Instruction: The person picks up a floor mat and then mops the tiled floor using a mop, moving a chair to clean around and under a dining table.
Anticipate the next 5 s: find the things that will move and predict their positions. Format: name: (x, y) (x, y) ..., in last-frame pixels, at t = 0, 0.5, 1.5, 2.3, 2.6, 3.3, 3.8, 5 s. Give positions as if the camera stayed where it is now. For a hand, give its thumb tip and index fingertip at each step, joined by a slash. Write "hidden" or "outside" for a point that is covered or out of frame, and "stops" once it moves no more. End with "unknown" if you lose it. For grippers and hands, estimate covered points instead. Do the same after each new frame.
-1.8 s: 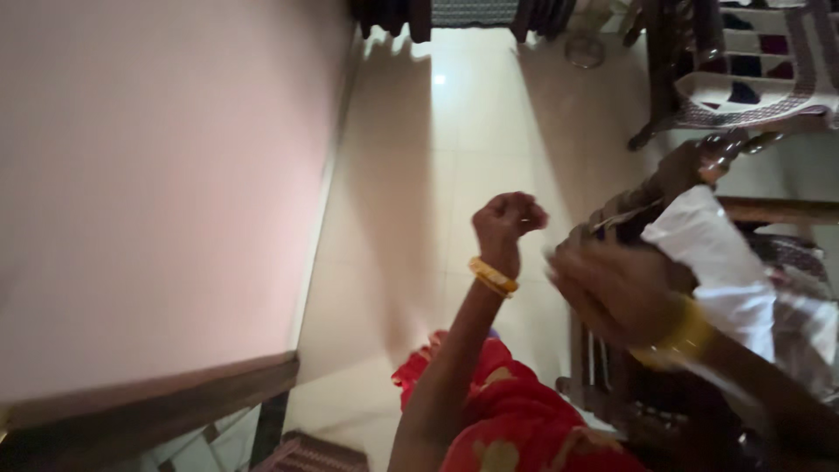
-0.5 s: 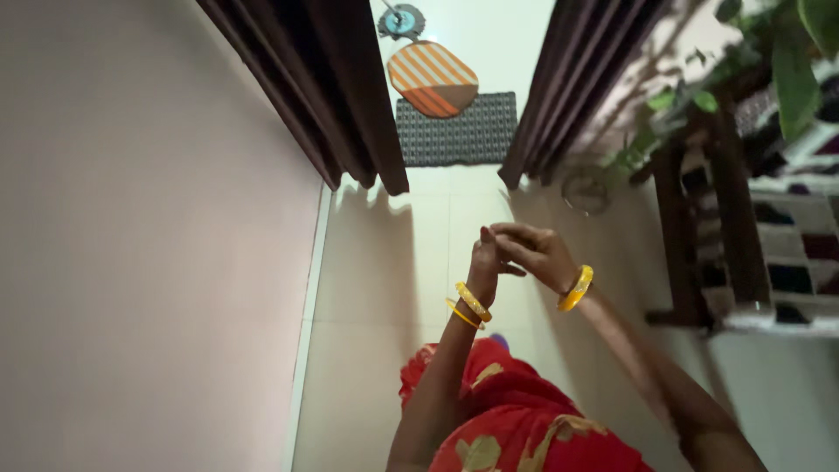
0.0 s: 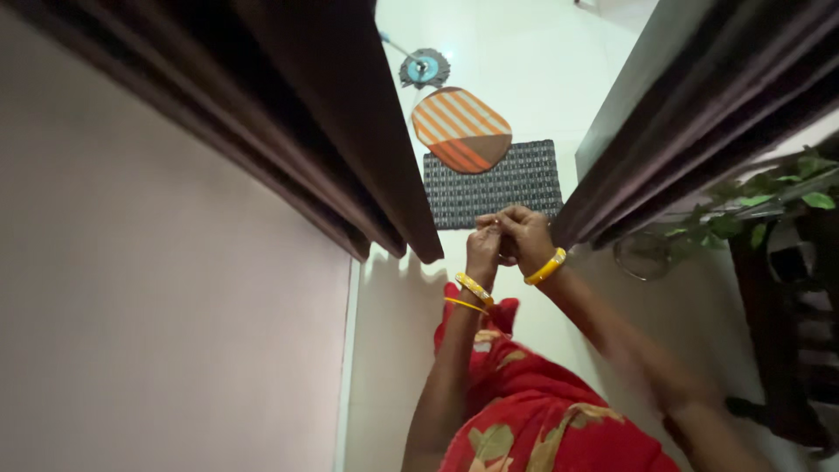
orange striped oval mat: (461, 130) (461, 130) (461, 130) (469, 139) (462, 127) (482, 110) (488, 68) (413, 0)
left hand: (494, 218)/(510, 231) (468, 115)/(474, 124) (450, 141)/(454, 141) (451, 140)/(455, 141) (460, 134)/(465, 133) (452, 80)/(459, 86) (452, 30)/(461, 31) outside
right hand: (501, 212)/(495, 220) (474, 105)/(470, 103) (488, 154)/(487, 158) (502, 159)/(508, 162) (484, 136)/(486, 137) (485, 72)/(486, 73) (486, 6)/(489, 6) outside

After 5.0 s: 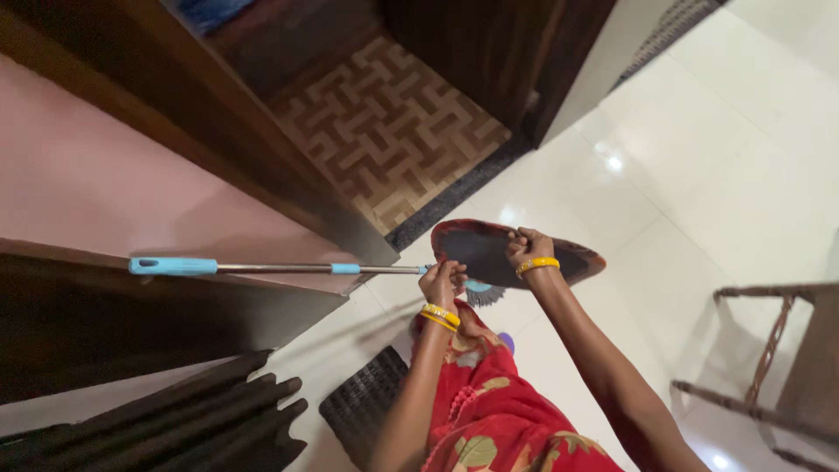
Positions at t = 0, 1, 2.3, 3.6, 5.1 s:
orange striped oval mat: (505, 254) (435, 144) stops
blue-handled spin mop: (343, 269) (343, 269) (349, 262) (602, 339) (542, 339)
left hand: (450, 263)/(453, 264) (378, 215)/(379, 216) (242, 292)/(251, 279) (523, 343)/(526, 347) (436, 385)/(443, 413)
right hand: (521, 227)/(519, 231) (382, 195)/(378, 198) (301, 264)/(313, 257) (556, 336)/(555, 333) (495, 332)/(494, 330)

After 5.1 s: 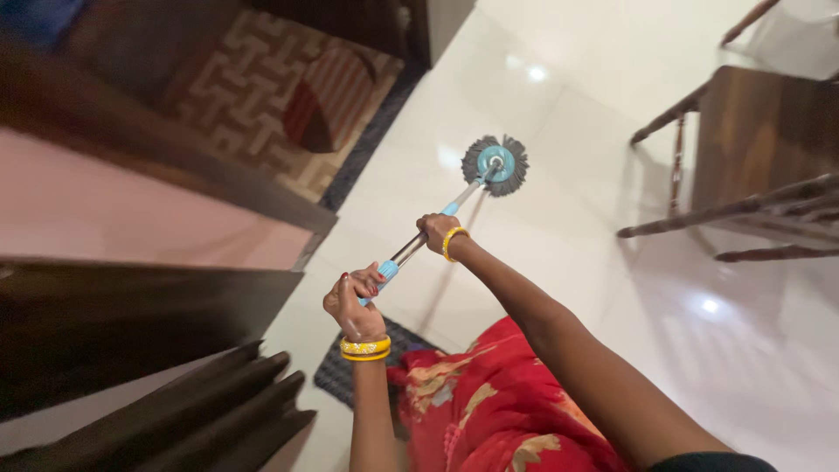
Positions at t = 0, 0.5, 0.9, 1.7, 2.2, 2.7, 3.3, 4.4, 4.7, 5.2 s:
blue-handled spin mop: (448, 211) (588, 171) (604, 220) (534, 256) (662, 205) (689, 206) (747, 191) outside (815, 122) (799, 94)
dark wooden dining chair: (760, 170) (760, 170) (760, 170) (760, 170) (760, 170) (760, 170) (760, 170) (795, 169) (785, 161) (817, 153)
left hand: (349, 277)/(363, 299) (509, 208)/(516, 234) (522, 249)/(530, 278) (442, 359)/(467, 376) (576, 243)/(595, 267) (646, 206)/(662, 240) (796, 154)/(783, 166) outside outside/(830, 94) outside/(833, 33)
right hand: (426, 235)/(424, 234) (552, 202)/(550, 201) (557, 242)/(559, 239) (486, 288)/(484, 285) (601, 234)/(600, 232) (601, 219)/(597, 214) (733, 215)/(733, 207) outside outside outside

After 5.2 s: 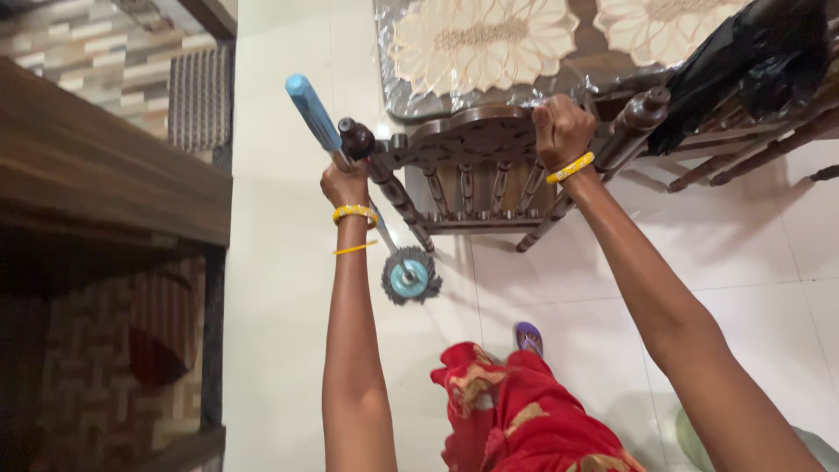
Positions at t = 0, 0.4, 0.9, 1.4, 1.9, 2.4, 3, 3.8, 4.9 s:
blue-handled spin mop: (371, 210) (389, 201) (390, 199) (391, 181) (396, 180) (370, 231) (346, 344) (488, 295) (520, 361)
dark wooden dining chair: (482, 177) (489, 151) (480, 151) (486, 133) (491, 131) (499, 131) stops
left hand: (360, 158)/(354, 163) (391, 140)/(382, 145) (386, 138)/(374, 144) (396, 117)/(383, 122) (398, 108)/(387, 115) (355, 187)/(355, 203) (163, 465)/(207, 463) (441, 417)/(465, 427) outside
right hand: (537, 104)/(547, 117) (581, 52)/(573, 52) (591, 122)/(560, 134) (604, 87)/(563, 94) (597, 91)/(557, 98) (413, 246)/(422, 218) (332, 352)/(339, 343) (476, 306)/(478, 301) (518, 373)/(515, 371)

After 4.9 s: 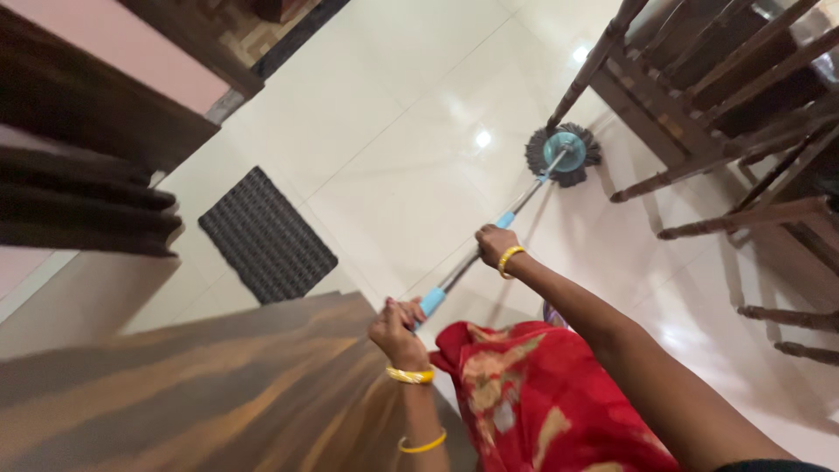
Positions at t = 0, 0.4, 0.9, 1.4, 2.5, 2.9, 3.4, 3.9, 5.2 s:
blue-handled spin mop: (503, 222) (542, 171) (559, 171) (585, 169) (537, 191) (614, 175) (568, 210) (544, 296) (749, 245)
left hand: (390, 300)/(404, 324) (467, 251)/(478, 269) (460, 231)/(466, 249) (476, 198)/(481, 214) (406, 239)/(422, 260) (515, 183)/(519, 212) (466, 235)/(477, 268) (403, 322)/(415, 360) (706, 322)/(705, 351)
right hand: (482, 248)/(482, 244) (527, 195)/(526, 193) (532, 192)/(536, 189) (555, 189)/(557, 185) (493, 218)/(493, 215) (566, 198)/(567, 196) (515, 225)/(516, 225) (491, 285)/(495, 285) (693, 259)/(686, 252)

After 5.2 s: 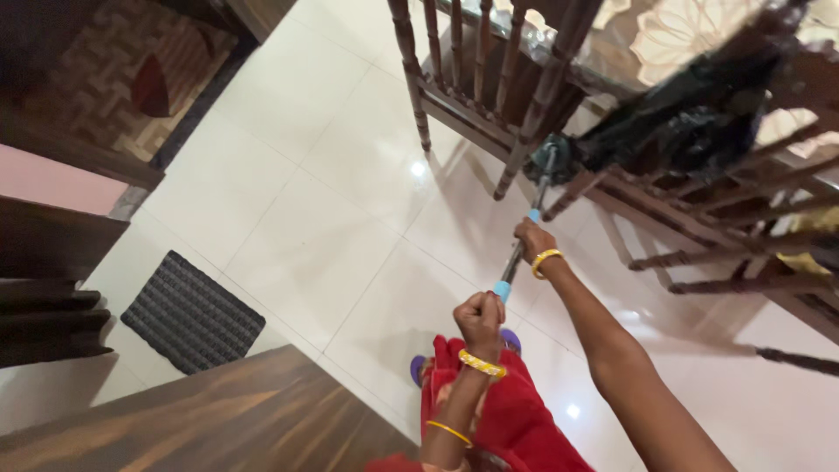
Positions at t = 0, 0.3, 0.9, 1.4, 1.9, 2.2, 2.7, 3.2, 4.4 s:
blue-handled spin mop: (534, 218) (526, 213) (513, 207) (529, 214) (489, 258) (453, 300) (513, 314) (608, 280) (580, 290)
left hand: (490, 293)/(491, 318) (462, 278)/(468, 300) (449, 274)/(456, 296) (464, 266)/(467, 290) (423, 280)/(413, 320) (327, 296)/(327, 337) (393, 342)/(395, 377) (529, 338)/(528, 359) (561, 386)/(546, 409)
right hand: (522, 239)/(515, 234) (515, 236)/(512, 232) (497, 234)/(495, 229) (506, 235)/(510, 232) (465, 257)/(465, 255) (427, 288)/(432, 288) (483, 309)/(485, 308) (578, 294)/(578, 287) (538, 289)/(538, 280)

